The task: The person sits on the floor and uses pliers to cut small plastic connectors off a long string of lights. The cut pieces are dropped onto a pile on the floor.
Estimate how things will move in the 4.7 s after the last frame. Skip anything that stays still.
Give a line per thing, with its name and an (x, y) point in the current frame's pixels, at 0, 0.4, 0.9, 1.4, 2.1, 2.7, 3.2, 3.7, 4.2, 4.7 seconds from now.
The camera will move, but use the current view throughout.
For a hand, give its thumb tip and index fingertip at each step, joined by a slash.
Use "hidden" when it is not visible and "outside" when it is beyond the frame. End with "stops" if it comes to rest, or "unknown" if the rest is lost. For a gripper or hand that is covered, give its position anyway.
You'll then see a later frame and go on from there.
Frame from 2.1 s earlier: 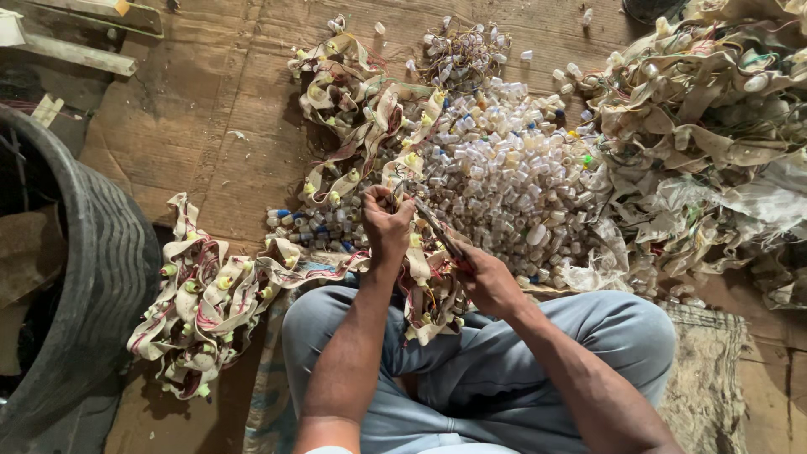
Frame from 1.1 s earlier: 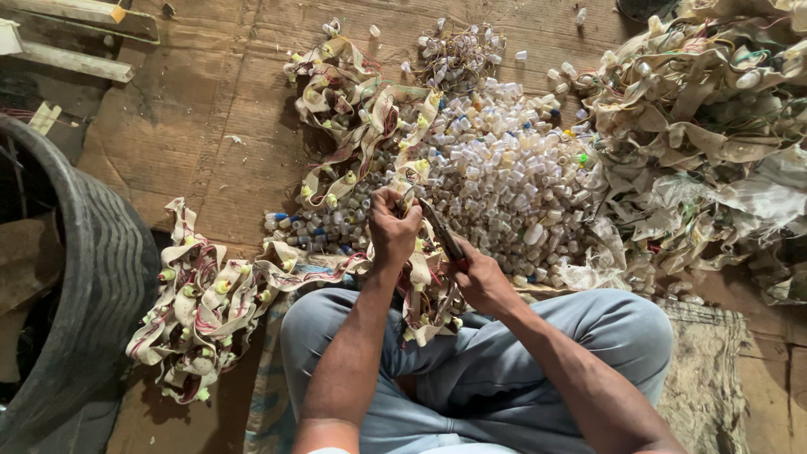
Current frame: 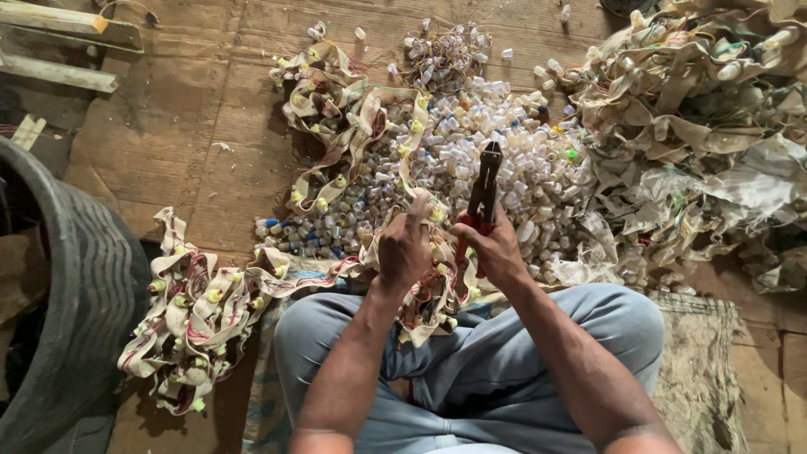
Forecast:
red-handled pliers: (480, 202) (477, 203) (482, 209) (484, 209) (446, 229) (441, 237) (441, 237) (442, 237) (466, 233) (458, 213)
left hand: (422, 225)/(422, 192) (444, 246)/(447, 211) (458, 241)/(450, 230) (447, 240)/(445, 225) (400, 205)/(399, 205) (408, 211)/(403, 210) (409, 215)/(405, 217) (415, 220)/(410, 218) (393, 196)/(390, 200) (417, 211)/(409, 208)
right hand: (459, 225)/(466, 213) (459, 223)/(468, 214) (463, 224)/(473, 217) (462, 218)/(465, 222) (451, 251)/(446, 238) (448, 256)/(447, 229) (450, 256)/(450, 229) (449, 258)/(444, 230) (454, 237)/(453, 241) (436, 236)/(446, 224)

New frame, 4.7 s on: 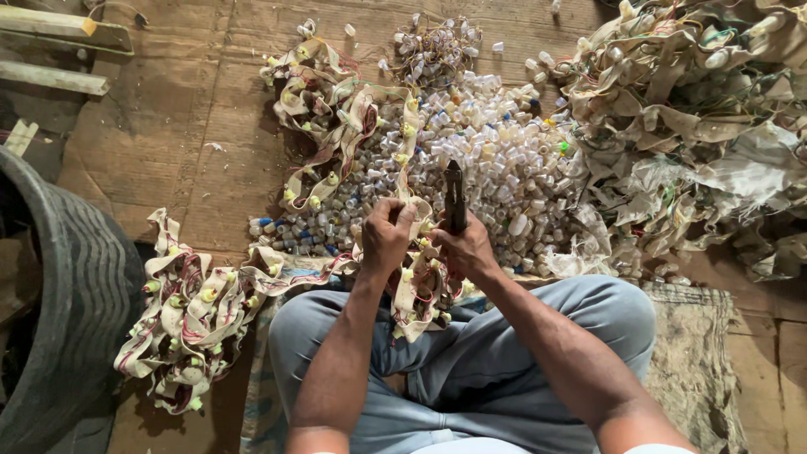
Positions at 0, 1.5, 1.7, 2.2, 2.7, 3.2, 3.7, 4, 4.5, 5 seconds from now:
red-handled pliers: (454, 209) (450, 234) (451, 232) (453, 219) (432, 231) (432, 230) (430, 228) (431, 230) (443, 225) (461, 206)
left hand: (413, 208)/(405, 206) (420, 215)/(416, 216) (412, 209)/(408, 212) (402, 204)/(400, 200) (394, 199)/(391, 193) (402, 204)/(395, 196) (402, 207)/(399, 198) (402, 208)/(401, 200) (373, 199)/(375, 196) (406, 232)/(414, 229)
right hand: (432, 233)/(443, 221) (441, 231)/(441, 235) (441, 233)/(443, 238) (443, 245)/(443, 248) (451, 265)/(437, 237) (452, 265)/(434, 244) (451, 261)/(436, 240) (437, 254)/(434, 253) (435, 240)/(440, 257) (452, 225)/(449, 223)

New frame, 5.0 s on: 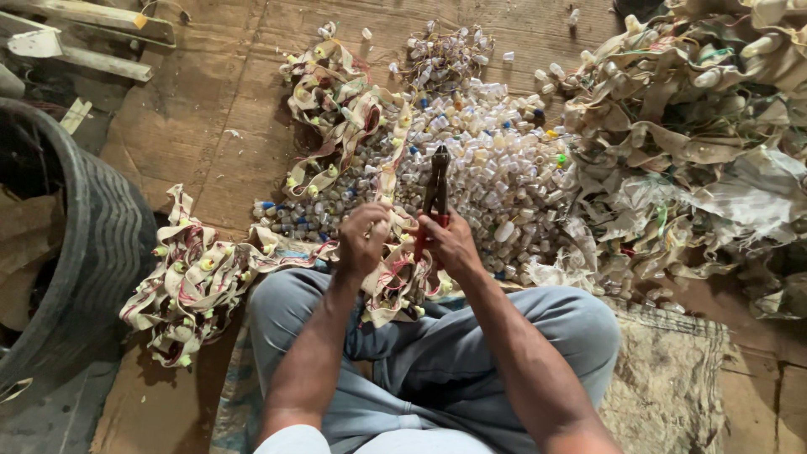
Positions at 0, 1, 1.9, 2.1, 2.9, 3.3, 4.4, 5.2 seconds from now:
red-handled pliers: (435, 199) (459, 210) (463, 198) (484, 197) (444, 218) (439, 216) (427, 218) (434, 221)
string of lights on beige ribbon: (396, 232) (420, 224) (417, 238) (415, 238) (412, 236) (410, 237) (407, 240) (406, 245)
left hand: (379, 219)/(388, 218) (397, 211)/(393, 201) (423, 232)/(429, 210) (419, 228)/(426, 212) (411, 192)/(407, 185) (403, 187)/(400, 181) (412, 194)/(409, 191) (413, 190)/(412, 184)
right hand: (424, 217)/(425, 216) (435, 227)/(450, 218) (440, 212)/(453, 203) (454, 204)/(467, 202) (440, 231)/(444, 225) (443, 240)/(440, 225) (429, 245)/(427, 222) (425, 234)/(431, 252)

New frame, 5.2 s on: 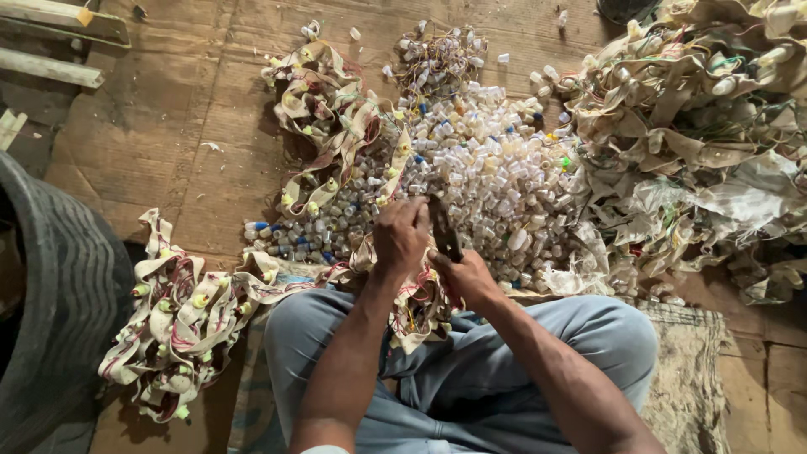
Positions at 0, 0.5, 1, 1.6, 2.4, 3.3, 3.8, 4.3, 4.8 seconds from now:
red-handled pliers: (444, 235) (446, 238) (468, 212) (476, 203) (484, 202) (451, 222) (465, 213) (442, 234) (436, 229)
string of lights on beige ribbon: (416, 262) (395, 238) (423, 238) (430, 241) (430, 242) (415, 244) stops
left hand: (421, 203)/(419, 196) (370, 201)/(374, 196) (422, 225)/(413, 222) (446, 232)/(442, 216) (440, 222)/(441, 220) (406, 199)/(406, 192) (406, 198)/(404, 190) (403, 196)/(400, 190) (408, 203)/(407, 195)
right hand: (435, 249)/(441, 268) (435, 244)/(440, 261) (446, 228)/(455, 220) (457, 216)/(465, 207) (468, 212)/(471, 209) (453, 253)/(449, 249) (465, 246)/(456, 251) (462, 272)/(450, 240) (457, 269)/(449, 243)

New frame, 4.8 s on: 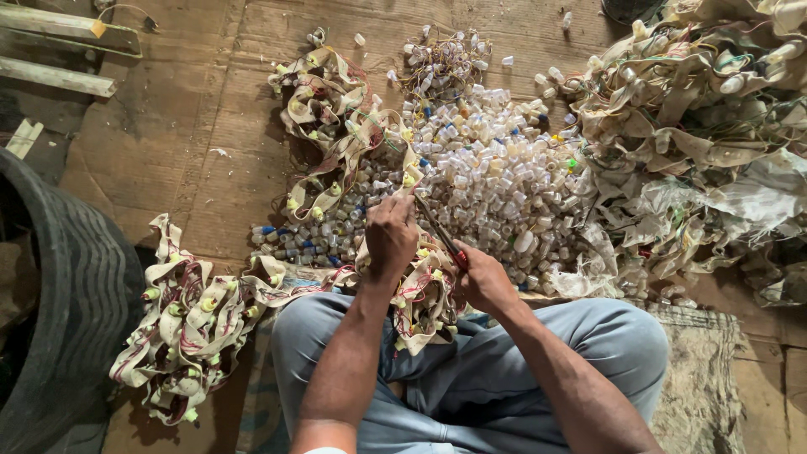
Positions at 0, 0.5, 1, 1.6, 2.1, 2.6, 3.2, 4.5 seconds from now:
red-handled pliers: (440, 231) (453, 235) (466, 209) (476, 210) (478, 206) (488, 199) (448, 237) (446, 237)
left hand: (412, 205)/(410, 197) (400, 199)/(404, 198) (374, 204)/(377, 201) (489, 292)/(493, 286) (430, 220)/(432, 212) (437, 210)/(430, 204) (410, 213)/(392, 174) (415, 214)/(413, 190)
right hand: (462, 271)/(453, 245) (452, 249)/(444, 266) (456, 238)/(450, 238) (460, 234)/(466, 232) (453, 241)/(457, 227) (478, 229)/(476, 219) (470, 274)/(454, 244) (448, 268)/(451, 264)

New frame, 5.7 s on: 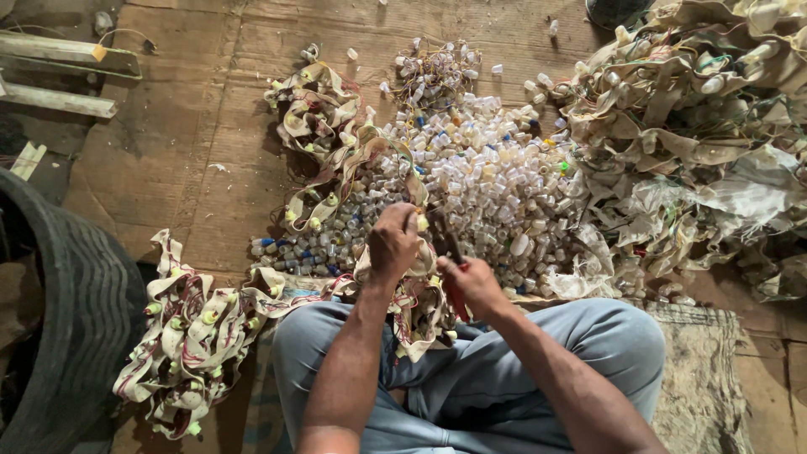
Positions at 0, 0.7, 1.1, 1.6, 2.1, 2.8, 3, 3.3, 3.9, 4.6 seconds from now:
red-handled pliers: (448, 248) (466, 228) (474, 210) (488, 212) (483, 218) (440, 243) (438, 240) (438, 241) (458, 238) (462, 235)
left hand: (411, 212)/(410, 205) (398, 211)/(404, 208) (426, 227)/(428, 220) (435, 250)/(431, 230) (434, 227)/(436, 224) (407, 210)/(405, 206) (412, 212)/(407, 210) (418, 216)/(414, 217) (401, 207)/(403, 207) (402, 208)/(403, 209)
right hand: (441, 256)/(442, 272) (458, 244)/(457, 241) (454, 230)/(464, 220) (465, 233)/(476, 218) (469, 226)/(471, 226) (448, 263)/(448, 253) (452, 272)/(440, 246) (449, 269)/(441, 244) (447, 246)/(449, 252) (449, 255)/(450, 257)

